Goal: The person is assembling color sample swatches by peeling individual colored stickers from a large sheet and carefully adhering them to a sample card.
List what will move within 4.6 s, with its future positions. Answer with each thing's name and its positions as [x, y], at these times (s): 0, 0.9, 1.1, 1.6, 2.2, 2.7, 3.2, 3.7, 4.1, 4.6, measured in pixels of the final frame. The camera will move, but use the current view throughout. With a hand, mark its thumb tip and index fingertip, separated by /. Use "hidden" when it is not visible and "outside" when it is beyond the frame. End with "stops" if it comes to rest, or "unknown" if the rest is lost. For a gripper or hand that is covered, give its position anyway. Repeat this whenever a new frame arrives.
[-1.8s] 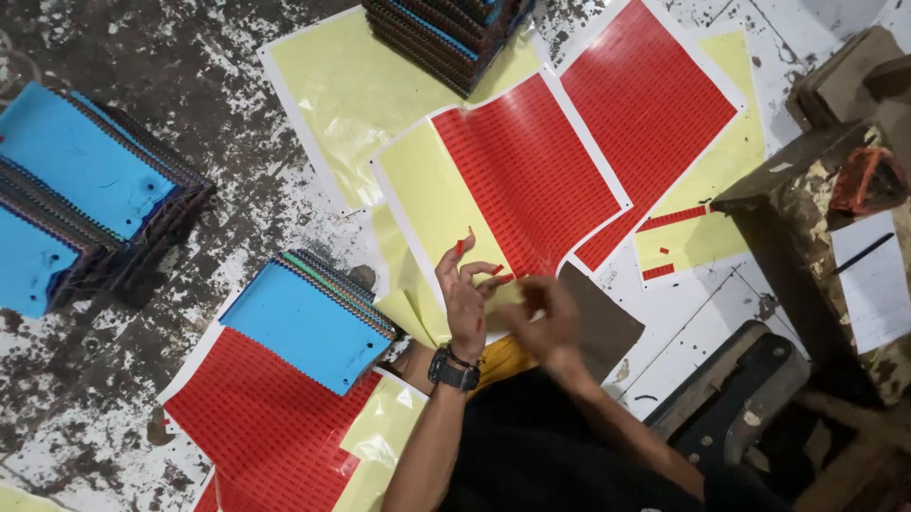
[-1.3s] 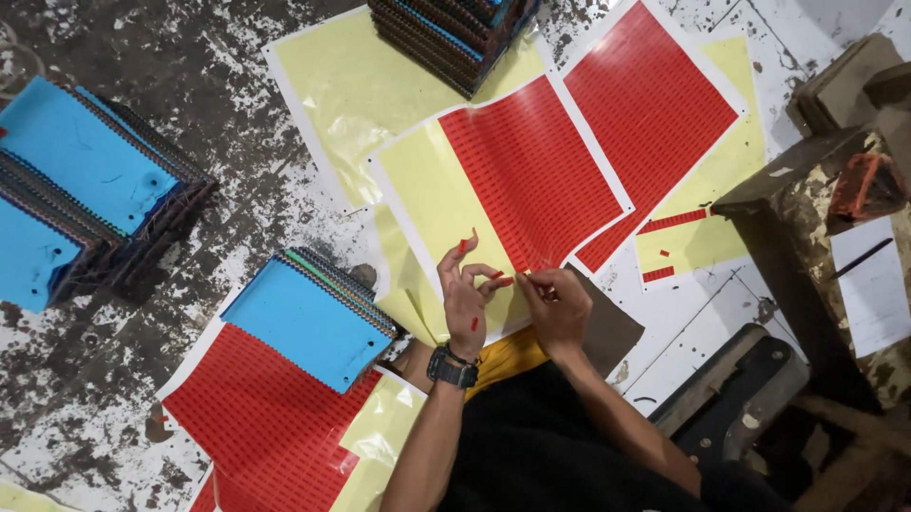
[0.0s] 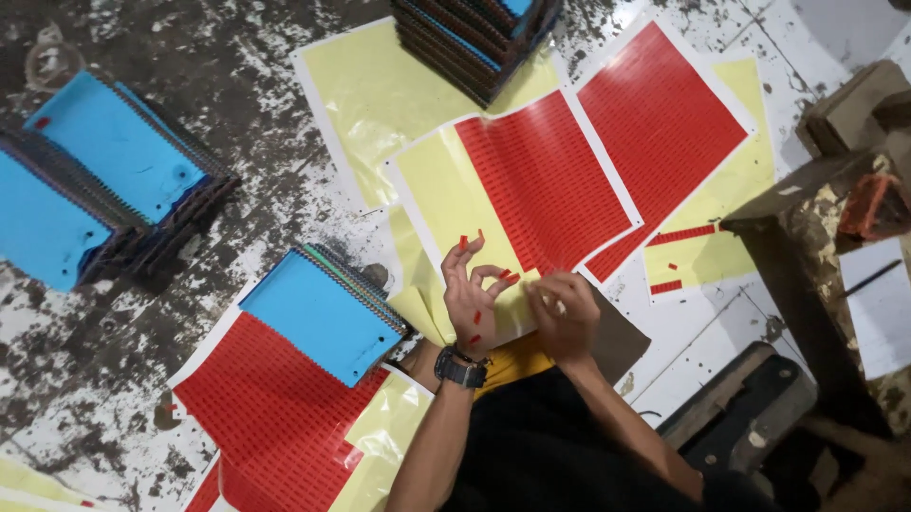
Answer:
small red sticker: hidden [319, 354] [297, 363] [282, 366] [243, 307] [247, 302] hidden hidden hidden hidden
small red sticker: hidden hidden hidden hidden hidden hidden hidden hidden [253, 320] [261, 294]
small red sticker: [477, 317] hidden hidden hidden hidden hidden hidden [262, 380] [267, 375] hidden
small red sticker: [474, 338] hidden hidden hidden hidden hidden hidden hidden [268, 389] hidden
left hand: [452, 271]/[464, 243] [290, 369]/[321, 354] [262, 378]/[302, 361] [237, 381]/[281, 361] [247, 354]/[245, 345] [246, 334]/[244, 315] [249, 324]/[249, 299] [233, 342]/[202, 316] [250, 332]/[231, 303] [243, 344]/[224, 314]
right hand: [528, 285]/[535, 282] [336, 348]/[326, 346] [310, 356]/[301, 357] [300, 353]/[296, 355] [249, 303]/[254, 301] [264, 294]/[267, 293] [282, 280]/[258, 272] [284, 301]/[282, 303] [259, 312]/[253, 308] [278, 293]/[272, 294]

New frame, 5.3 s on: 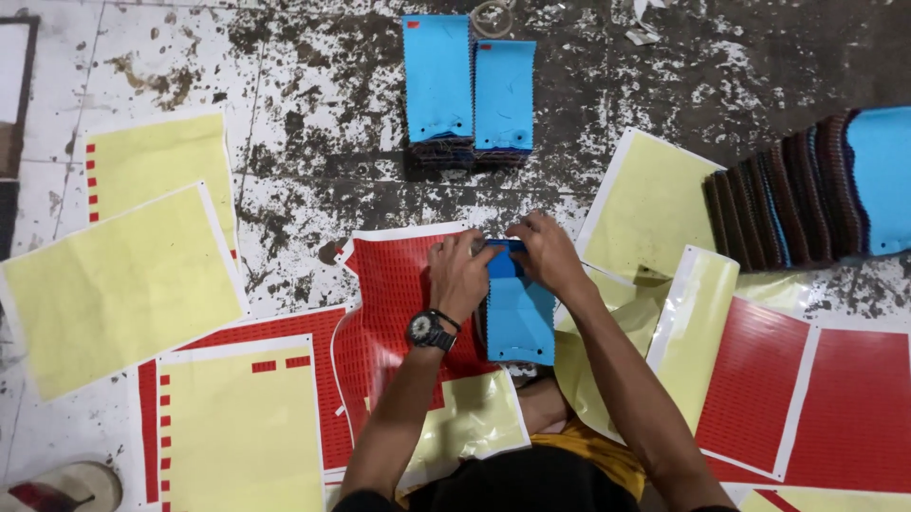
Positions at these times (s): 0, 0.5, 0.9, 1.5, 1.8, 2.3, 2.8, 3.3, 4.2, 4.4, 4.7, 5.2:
small red sticker: hidden hidden [496, 267] [499, 248] hidden hidden hidden hidden hidden hidden hidden hidden
small red sticker: hidden hidden hidden hidden hidden [474, 257] [494, 264] [504, 248] [503, 247] [503, 247] hidden hidden
small red sticker: hidden [460, 293] [463, 298] [461, 294] [460, 292] [458, 288] [472, 296] [468, 293] [460, 288] [459, 285] [459, 285] [490, 288]
small red sticker: hidden hidden [454, 307] [453, 304] [453, 302] [453, 300] [464, 306] [460, 303] [454, 298] [452, 296] [452, 296] [483, 296]
left hand: [481, 257]/[498, 249] [464, 256]/[474, 236] [481, 263]/[493, 240] [475, 265]/[492, 255] [477, 261]/[499, 250] [460, 254]/[466, 234] [478, 256]/[492, 237] [471, 261]/[484, 255] [471, 251]/[479, 236] [470, 249]/[479, 232] [471, 246]/[478, 230] [503, 229]/[520, 229]
right hand: [515, 252]/[507, 235] [512, 268]/[517, 272] [508, 268]/[505, 266] [508, 251]/[505, 252] [514, 254]/[512, 237] [516, 266]/[518, 265] [506, 270]/[504, 268] [514, 254]/[511, 255] [515, 241]/[518, 246] [518, 246]/[520, 247] [519, 266]/[521, 266] [510, 274]/[503, 267]

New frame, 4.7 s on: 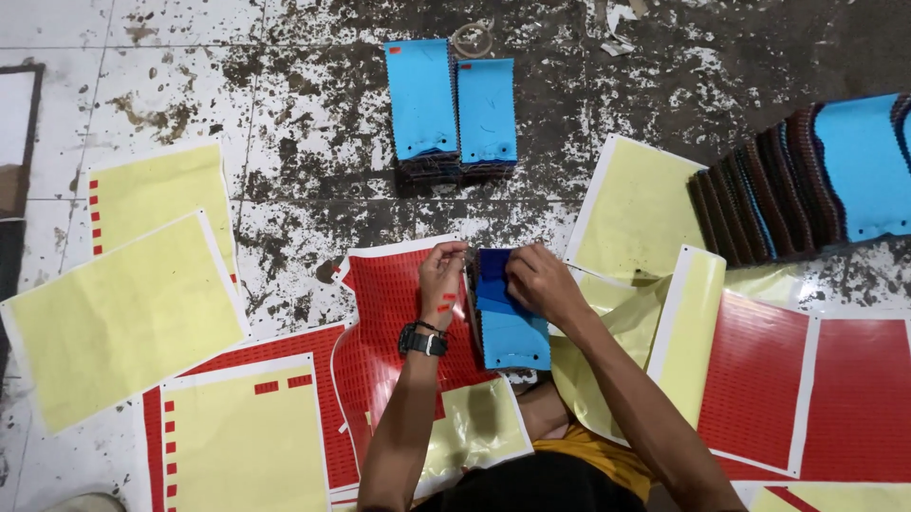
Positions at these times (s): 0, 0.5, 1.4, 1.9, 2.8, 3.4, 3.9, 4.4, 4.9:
small red sticker: [450, 297] [480, 299] [492, 263] hidden hidden hidden hidden hidden hidden
small red sticker: [444, 309] [474, 307] [454, 305] [462, 300] [477, 291] [478, 297] [487, 292] [492, 260] hidden
small red sticker: hidden hidden [448, 316] [456, 311] [471, 301] [472, 307] hidden hidden hidden
left hand: [460, 259]/[466, 243] [488, 241]/[505, 240] [461, 263]/[466, 254] [473, 277]/[488, 264] [484, 248]/[490, 240] [478, 250]/[484, 244] [465, 241]/[469, 232] [466, 261]/[469, 248] [488, 260]/[477, 241]
right hand: [508, 276]/[510, 276] [498, 284]/[492, 277] [504, 271]/[501, 271] [497, 265]/[496, 264] [508, 292]/[502, 285] [491, 295]/[486, 292] [496, 291]/[490, 293] [504, 266]/[500, 266] [510, 263]/[506, 241]

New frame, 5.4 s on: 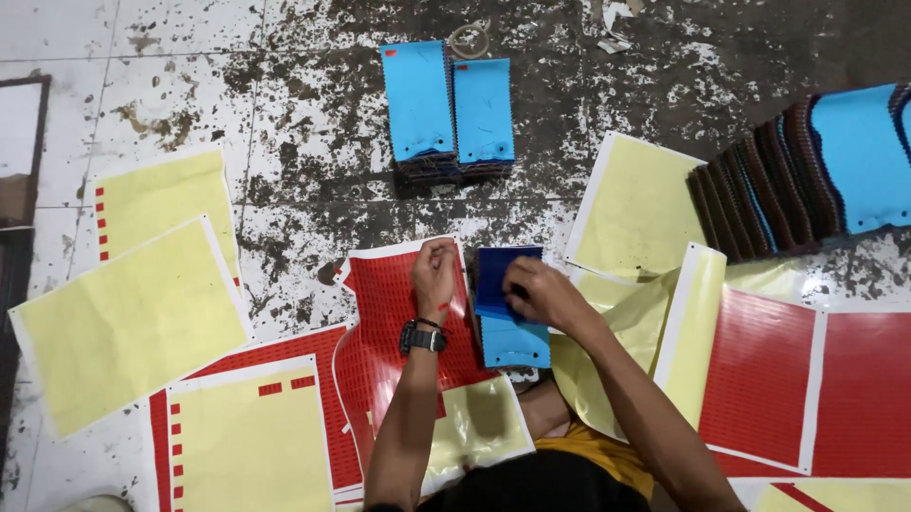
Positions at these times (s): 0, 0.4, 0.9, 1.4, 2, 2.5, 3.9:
left hand: [449, 252]/[452, 241] [478, 234]/[484, 233] [473, 232]/[476, 230] [466, 256]/[473, 241] [487, 264]/[478, 247] [469, 257]/[482, 254] [483, 263]/[497, 269]
right hand: [510, 298]/[512, 291] [490, 299]/[486, 294] [491, 296]/[489, 293] [502, 269]/[496, 270] [505, 269]/[504, 250] [510, 294]/[512, 288] [510, 378]/[497, 355]

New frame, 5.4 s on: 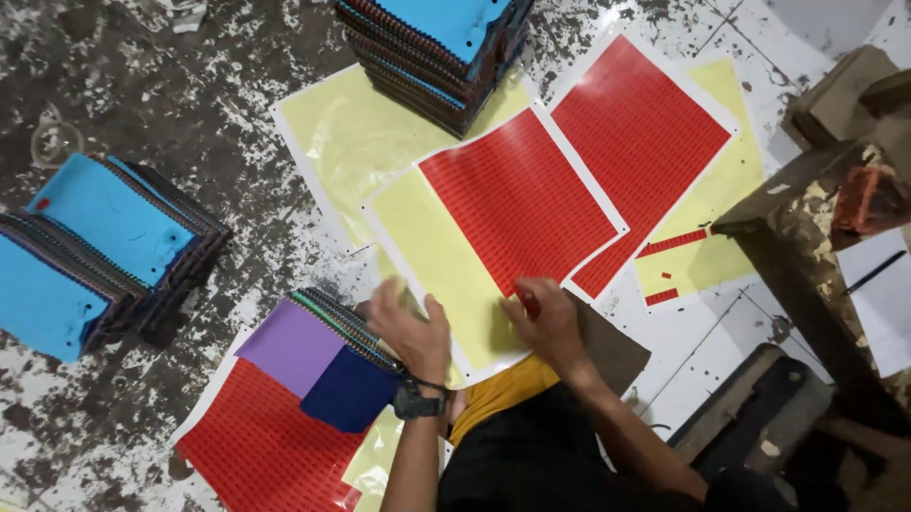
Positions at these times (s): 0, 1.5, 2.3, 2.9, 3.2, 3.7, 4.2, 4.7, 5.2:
left hand: [429, 296]/[396, 278] [508, 307]/[493, 277] [499, 298]/[473, 258] [503, 292]/[475, 255] [491, 281]/[466, 255] [444, 273]/[430, 244] [435, 277]/[426, 249] [426, 274]/[420, 248] [427, 277]/[417, 251]
right hand: [506, 301]/[515, 283] [510, 312]/[510, 298] [506, 302]/[508, 283] [506, 301]/[503, 289] [496, 277]/[508, 268] [470, 323]/[481, 314] [491, 274]/[506, 269] [480, 313]/[490, 308] [493, 271]/[508, 258]

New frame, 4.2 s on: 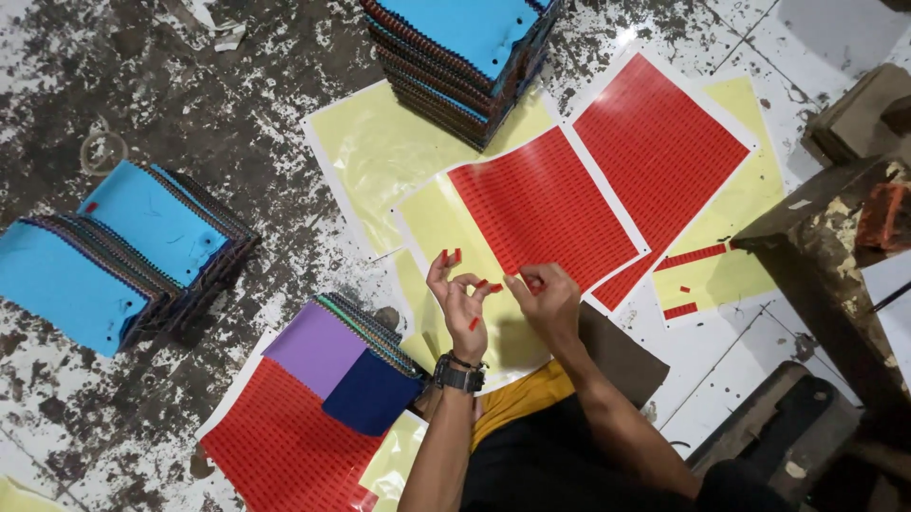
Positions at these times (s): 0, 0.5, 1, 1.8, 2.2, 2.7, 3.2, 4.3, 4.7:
small red sticker: [495, 287] [494, 284] [494, 285] [495, 281] [439, 305] [341, 384] [275, 356] [284, 346] [287, 343]
left hand: [454, 282]/[445, 255] [445, 279]/[439, 254] [445, 281]/[436, 256] [441, 279]/[434, 257] [402, 307]/[436, 289] [305, 395]/[347, 374] [280, 386]/[274, 373] [279, 376]/[272, 357] [278, 379]/[261, 361]
right hand: [507, 281]/[522, 276] [496, 318]/[507, 314] [510, 277]/[525, 265] [479, 340]/[494, 329] [476, 304]/[478, 286] [364, 375]/[356, 375] [293, 346]/[287, 345] [295, 340]/[297, 337] [302, 335]/[297, 332]

